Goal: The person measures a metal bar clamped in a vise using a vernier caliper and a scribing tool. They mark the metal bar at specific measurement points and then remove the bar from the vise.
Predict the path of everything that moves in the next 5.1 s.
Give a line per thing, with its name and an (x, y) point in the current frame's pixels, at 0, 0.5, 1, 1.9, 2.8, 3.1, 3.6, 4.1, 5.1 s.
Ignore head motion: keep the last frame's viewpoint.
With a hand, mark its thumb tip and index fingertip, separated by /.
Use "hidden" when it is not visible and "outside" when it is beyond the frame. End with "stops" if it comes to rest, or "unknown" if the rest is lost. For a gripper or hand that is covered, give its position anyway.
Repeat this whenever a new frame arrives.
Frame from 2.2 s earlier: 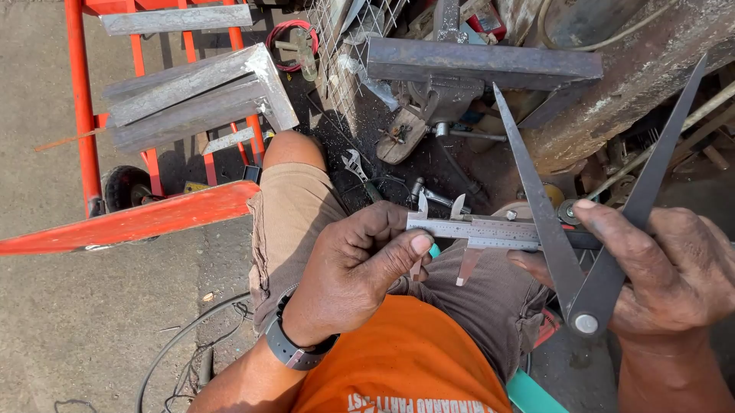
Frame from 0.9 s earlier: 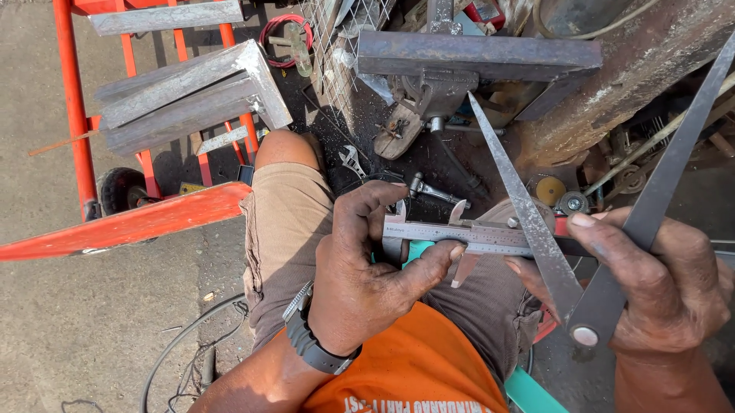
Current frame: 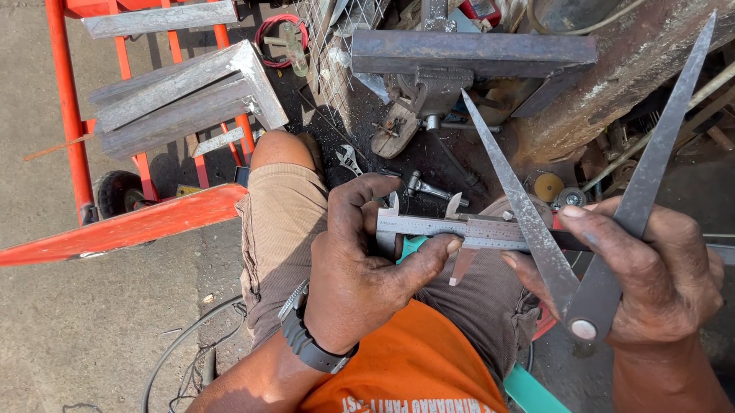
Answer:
steel vernier caliper: (491, 234) (493, 232) (502, 218) (504, 213) (505, 213) (505, 212) (501, 211) (498, 206) (507, 205)
steel divider scribing tool: (588, 266) (589, 263) (581, 246) (584, 242) (587, 242) (591, 243) (581, 241) (573, 235) (590, 236)
left hand: (450, 244)/(395, 189) (448, 247)/(405, 174) (458, 227)/(437, 193) (461, 216)/(441, 192) (463, 217)/(445, 190) (466, 219)/(445, 190) (458, 215)/(436, 188) (453, 209)/(434, 185) (463, 193)/(444, 185)
right hand: (516, 266)/(568, 220) (514, 265)/(571, 219) (548, 249)/(579, 212) (543, 245)/(580, 203) (553, 248)/(584, 205) (547, 243)/(578, 205) (546, 230)/(573, 203) (564, 215)/(567, 197) (572, 234)/(582, 199)

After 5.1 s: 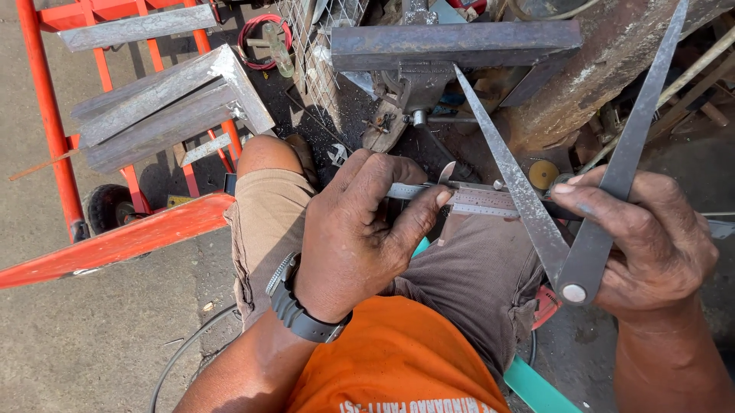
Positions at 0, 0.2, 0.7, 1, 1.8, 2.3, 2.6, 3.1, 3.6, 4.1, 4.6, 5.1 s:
steel vernier caliper: (487, 202) (488, 201) (490, 200) (491, 198) (486, 203) (479, 211) (475, 201) (465, 166) (427, 118) (407, 105) (416, 118) (410, 113)
steel divider scribing tool: (574, 228) (574, 228) (572, 223) (572, 221) (562, 225) (528, 229) (523, 216) (505, 185) (469, 127) (458, 120) (477, 122) (469, 117)
left hand: (439, 194)/(420, 187) (441, 193)/(421, 187) (447, 191)/(419, 185) (448, 187)/(420, 183) (453, 185)/(437, 139) (469, 204)/(449, 197) (466, 188)/(443, 177) (457, 164)/(439, 156) (400, 78)/(393, 41) (404, 138)/(408, 111) (413, 135)/(432, 136) (404, 126)/(423, 134)
right hand: (556, 228)/(564, 192) (561, 218)/(565, 190) (538, 216)/(564, 182) (536, 215)/(565, 179) (543, 216)/(553, 189) (517, 227)/(511, 202) (528, 203)/(515, 189) (488, 192)/(506, 157) (441, 134)/(474, 97) (430, 133)/(458, 91) (449, 140)/(477, 84) (442, 135)/(469, 79)

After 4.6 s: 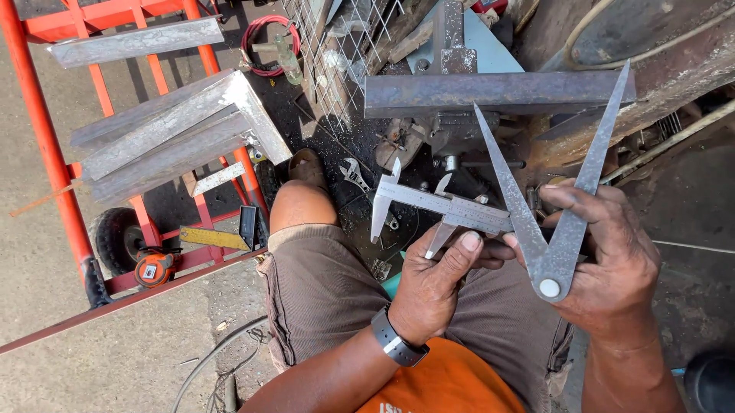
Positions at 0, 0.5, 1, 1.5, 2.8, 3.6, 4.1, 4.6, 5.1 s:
steel vernier caliper: (477, 216) (470, 208) (467, 206) (469, 208) (303, 100) stops
steel divider scribing tool: (550, 233) (541, 225) (537, 222) (541, 224) (586, 169) (482, 119) (479, 116) (457, 119) (475, 138)
left hand: (476, 239)/(493, 234) (466, 228)/(482, 229) (462, 223)/(484, 221) (463, 226)/(488, 220) (368, 98)/(334, 108) (372, 98)/(329, 108) (372, 96)/(331, 107) (373, 96)/(329, 105) (374, 95)/(326, 101)
right hand: (512, 241)/(554, 194) (505, 234)/(544, 186) (502, 233)/(541, 180) (503, 227)/(544, 184) (533, 161)/(546, 150) (438, 117)/(439, 103) (438, 116)/(439, 99) (427, 106)/(420, 98) (440, 123)/(435, 114)

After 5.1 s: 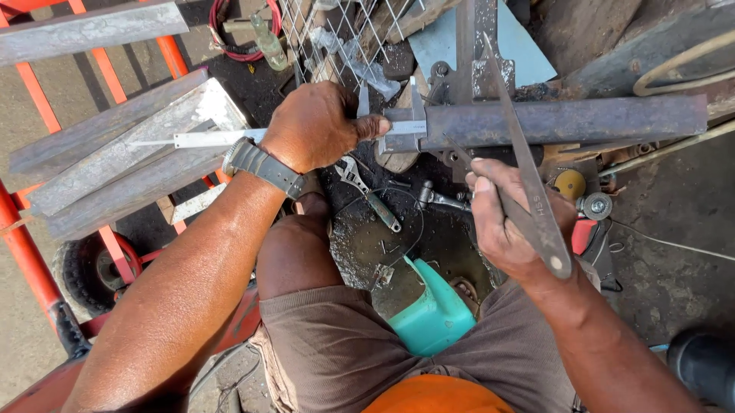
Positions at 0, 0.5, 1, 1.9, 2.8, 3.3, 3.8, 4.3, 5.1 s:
steel vernier caliper: (301, 134) (300, 134) (274, 108) (584, 369) (583, 387) (586, 380) outside (563, 371) (614, 408)
steel divider scribing tool: (529, 204) (512, 221) (586, 312) (701, 402) outside outside outside outside outside
left hand: (390, 124)/(331, 132) (390, 124)/(333, 135) (285, 80)/(280, 80) (489, 392)/(503, 357) outside/(482, 356) (469, 407)/(483, 348) outside/(530, 396) (527, 403)/(467, 327) (353, 411)/(357, 409)
right hand: (483, 180)/(476, 166) (476, 228)/(458, 214) (549, 289)/(533, 260) (598, 384)/(615, 345) (603, 410)/(636, 356) (600, 401)/(638, 349) outside/(586, 402) (547, 393)/(595, 354) (617, 394)/(674, 357)

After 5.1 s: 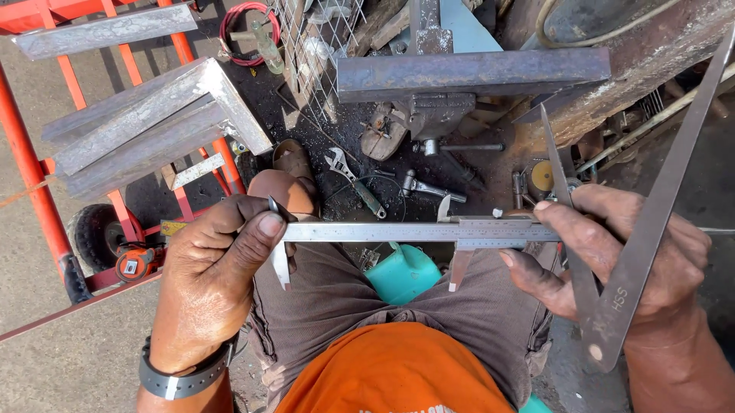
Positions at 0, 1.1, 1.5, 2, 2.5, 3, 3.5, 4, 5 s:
steel vernier caliper: (482, 233) (464, 234) (467, 235) (475, 231) (475, 226) (473, 226) (472, 225) (472, 224) (467, 240)
steel divider scribing tool: (609, 270) (582, 275) (585, 279) (599, 274) (600, 271) (599, 270) (596, 269) (595, 269) (588, 249)
left hand: (273, 224)/(281, 233) (439, 244)/(357, 233) (444, 248)/(358, 232) (451, 241)/(417, 212) (450, 235)/(410, 212) (449, 233)/(407, 213) (448, 232)/(410, 210) (449, 230)/(410, 211) (437, 245)/(408, 216)
right hand: (510, 255)/(541, 206) (493, 262)/(517, 215) (497, 266)/(523, 217) (507, 256)/(536, 211) (507, 250)/(536, 205) (506, 250)/(534, 205) (503, 251)/(532, 205) (504, 251)/(535, 206) (512, 245)/(519, 200)

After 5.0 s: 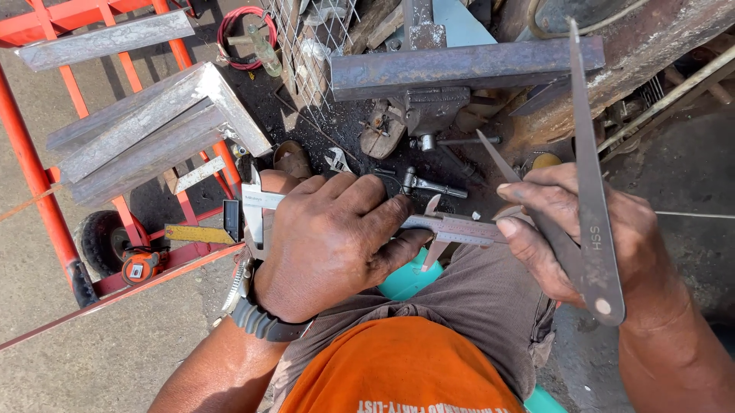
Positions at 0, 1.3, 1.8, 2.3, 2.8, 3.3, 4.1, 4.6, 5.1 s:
steel vernier caliper: (459, 231) (416, 207) (379, 177) (303, 81) (314, 84) (319, 87) stops
steel divider scribing tool: (579, 235) (506, 230) (444, 237) (548, 235) (542, 204) (533, 152) (500, 92) (498, 89) (546, 132)
left hand: (430, 236)/(401, 209) (415, 213)/(401, 187) (376, 193)/(384, 188) (320, 72)/(278, 94) (326, 83)/(289, 93) (329, 84)/(303, 98) (330, 84)/(284, 88) (331, 82)/(283, 86) (329, 81)/(282, 82)
right hand: (505, 234)/(510, 190) (439, 229)/(445, 220) (397, 217)/(399, 200) (509, 203)/(520, 176) (500, 174)/(507, 157) (489, 134)/(496, 108) (460, 97)/(461, 71) (459, 89)/(457, 66) (491, 132)/(489, 110)

